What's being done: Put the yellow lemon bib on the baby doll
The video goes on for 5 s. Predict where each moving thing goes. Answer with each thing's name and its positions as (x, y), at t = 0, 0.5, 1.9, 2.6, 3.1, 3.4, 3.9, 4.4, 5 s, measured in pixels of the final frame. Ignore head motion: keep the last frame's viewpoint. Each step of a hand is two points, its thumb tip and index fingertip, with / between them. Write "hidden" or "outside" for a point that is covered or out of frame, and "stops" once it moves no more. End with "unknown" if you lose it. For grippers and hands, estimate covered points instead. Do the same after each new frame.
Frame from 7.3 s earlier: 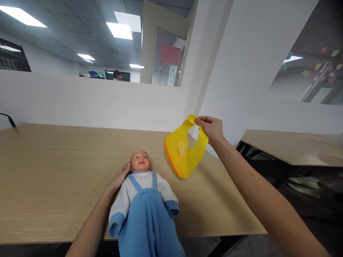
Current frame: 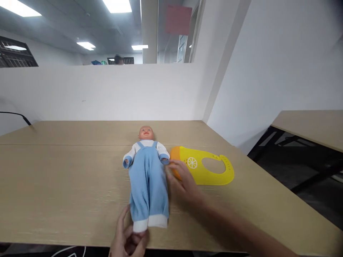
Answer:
left hand: (146, 233)/(132, 204) (137, 221)/(147, 208) (149, 233)/(149, 231) (150, 230)/(148, 226) (149, 233)/(150, 233) (140, 234)/(140, 234) (136, 226)/(135, 218) (121, 183)/(123, 179) (127, 164)/(125, 164)
right hand: (171, 176)/(167, 168) (157, 226)/(153, 207) (159, 223)/(155, 214) (159, 222)/(156, 215) (160, 218)/(156, 214) (170, 219)/(159, 215) (173, 227)/(170, 229) (174, 168)/(174, 165) (167, 161)/(167, 153)

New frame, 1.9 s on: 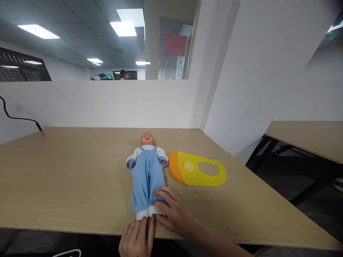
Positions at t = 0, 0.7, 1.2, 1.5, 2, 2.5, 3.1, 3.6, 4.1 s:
left hand: (149, 221)/(149, 219) (149, 218)/(148, 215) (148, 220)/(149, 220) (141, 222)/(141, 221) (137, 216)/(137, 210) (125, 179)/(127, 176) (130, 165)/(128, 165) (130, 167)/(127, 171) (129, 164)/(132, 157)
right hand: (157, 212)/(154, 205) (157, 212)/(155, 206) (158, 209)/(154, 205) (167, 211)/(158, 206) (170, 219)/(167, 219) (171, 168)/(172, 166) (166, 164)/(165, 157) (167, 165)/(166, 162) (168, 167)/(166, 162)

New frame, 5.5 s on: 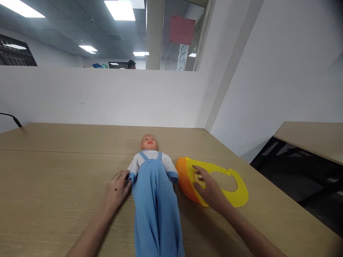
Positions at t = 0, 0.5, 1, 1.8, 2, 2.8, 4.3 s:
yellow lemon bib with orange pocket: (205, 182) (205, 182) (205, 182) (227, 235) (194, 250) (159, 180) (150, 170)
left hand: (129, 179)/(131, 173) (127, 180)/(129, 179) (129, 181)/(129, 178) (124, 196)/(137, 194) (116, 232)/(135, 235) (139, 149)/(138, 147) (142, 149)/(143, 143)
right hand: (197, 180)/(193, 166) (268, 193)/(261, 195) (233, 192)/(232, 184) (244, 150)/(219, 147) (219, 162)/(192, 157) (178, 135)/(172, 138) (159, 145)/(161, 147)

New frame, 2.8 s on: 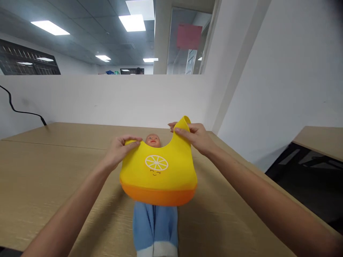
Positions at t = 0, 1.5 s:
left hand: (140, 142)/(140, 141) (146, 147)/(147, 141)
right hand: (175, 130)/(170, 133) (162, 144)/(165, 146)

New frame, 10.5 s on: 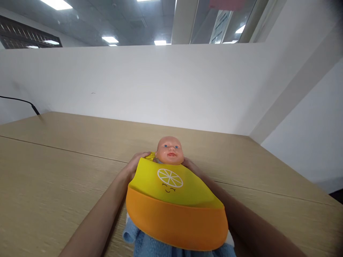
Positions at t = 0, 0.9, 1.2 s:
right hand: (176, 160)/(174, 157) (176, 159)/(174, 158) (175, 163)/(171, 165)

